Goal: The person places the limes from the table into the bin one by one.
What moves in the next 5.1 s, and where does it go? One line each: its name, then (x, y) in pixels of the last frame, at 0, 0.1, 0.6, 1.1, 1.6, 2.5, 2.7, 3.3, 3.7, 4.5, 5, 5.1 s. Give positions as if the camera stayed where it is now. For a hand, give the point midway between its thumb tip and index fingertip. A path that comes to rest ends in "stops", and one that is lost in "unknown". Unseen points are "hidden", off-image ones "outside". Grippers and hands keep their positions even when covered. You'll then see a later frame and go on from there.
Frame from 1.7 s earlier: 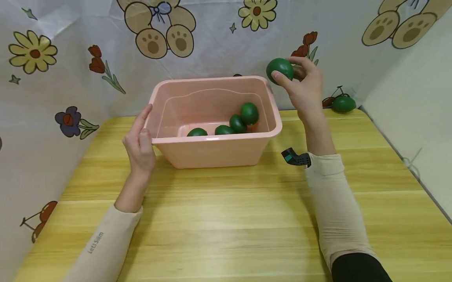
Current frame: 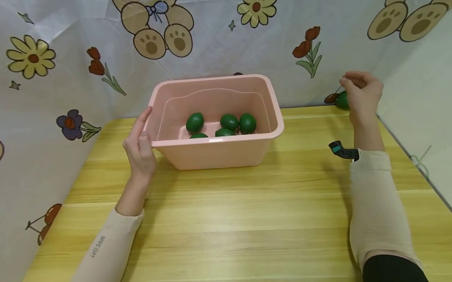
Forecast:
green lime: (344, 100) (344, 100) (344, 100) (344, 100) (347, 101) (343, 103) (343, 99) (324, 86) (310, 81) (266, 77) (236, 116) (236, 116)
right hand: (346, 75) (350, 75) (362, 83) (363, 91) (355, 96) (350, 98) (350, 96) (330, 83) (315, 77) (274, 71) (266, 75) (267, 75)

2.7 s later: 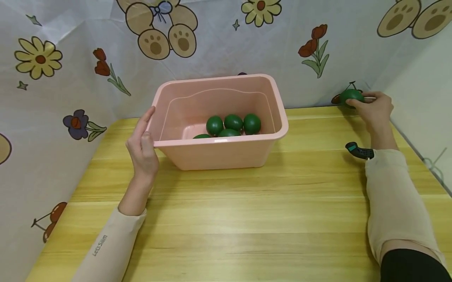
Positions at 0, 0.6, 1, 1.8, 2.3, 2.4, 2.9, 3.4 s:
green lime: (352, 99) (331, 85) (315, 79) (268, 74) (237, 114) stops
right hand: (359, 96) (337, 83) (321, 76) (279, 70) (270, 74) (272, 74) (277, 75) (307, 86)

